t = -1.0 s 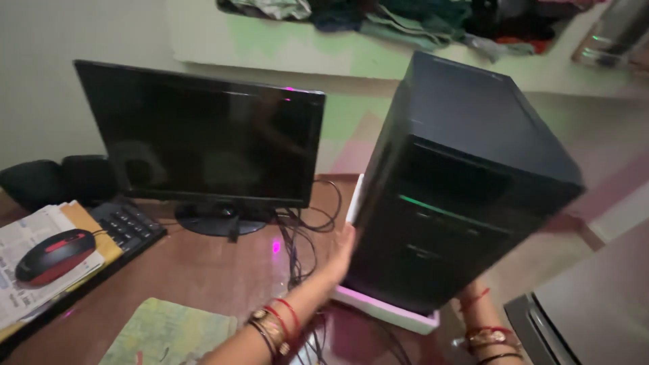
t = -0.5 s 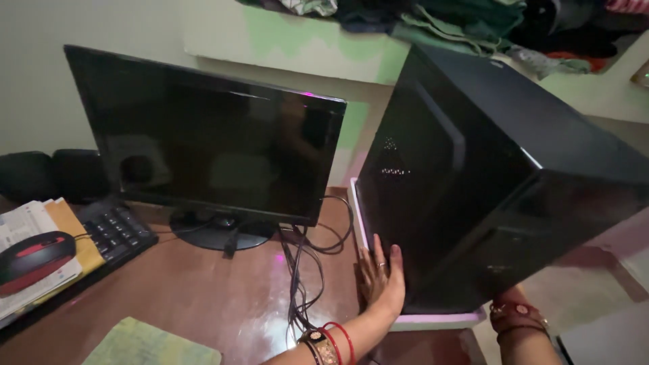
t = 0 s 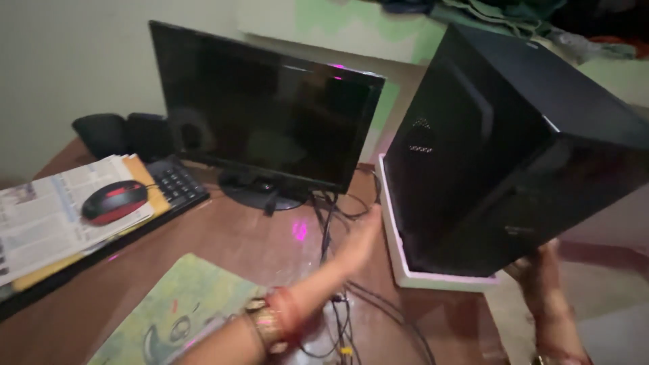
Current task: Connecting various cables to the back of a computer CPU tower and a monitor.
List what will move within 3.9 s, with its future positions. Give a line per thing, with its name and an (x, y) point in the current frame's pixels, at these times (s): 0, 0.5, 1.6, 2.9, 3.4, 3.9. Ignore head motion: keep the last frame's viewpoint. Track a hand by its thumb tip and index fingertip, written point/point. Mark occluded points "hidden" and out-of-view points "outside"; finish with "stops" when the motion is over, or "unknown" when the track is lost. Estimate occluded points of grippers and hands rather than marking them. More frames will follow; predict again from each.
yellow-green mouse pad: (188, 324) outside outside outside stops
black flat-screen monitor: (266, 114) (266, 114) (266, 114) (277, 162) (275, 134) (264, 156)
tangled bunch of black cables: (335, 274) (324, 359) (329, 353) outside stops
left hand: (370, 224)/(376, 214) outside (292, 333)/(296, 304) (114, 94)/(130, 103) (117, 37)/(133, 33) outside/(19, 9)
right hand: (540, 247)/(527, 241) outside (362, 346)/(352, 328) (382, 211)/(380, 206) (361, 219)/(370, 201) (387, 240)/(390, 222)

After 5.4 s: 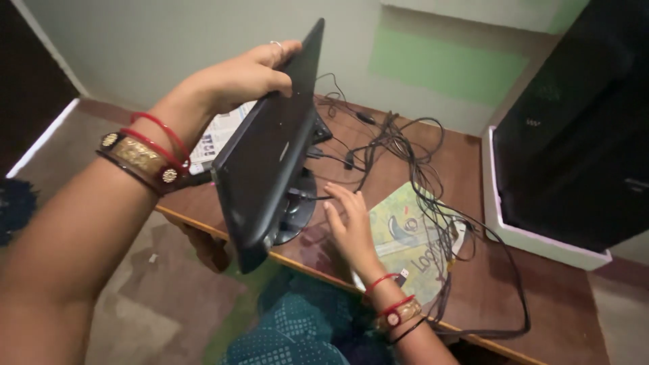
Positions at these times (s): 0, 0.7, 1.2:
black flat-screen monitor: (272, 152) (288, 156) (290, 161)
black monitor power cable: (355, 188) (373, 194) (364, 203)
left hand: (290, 90)/(300, 48) (308, 91)/(307, 51) (306, 96)/(304, 57)
right hand: (326, 206)/(326, 189) (322, 204)/(326, 196) (321, 212)/(325, 204)

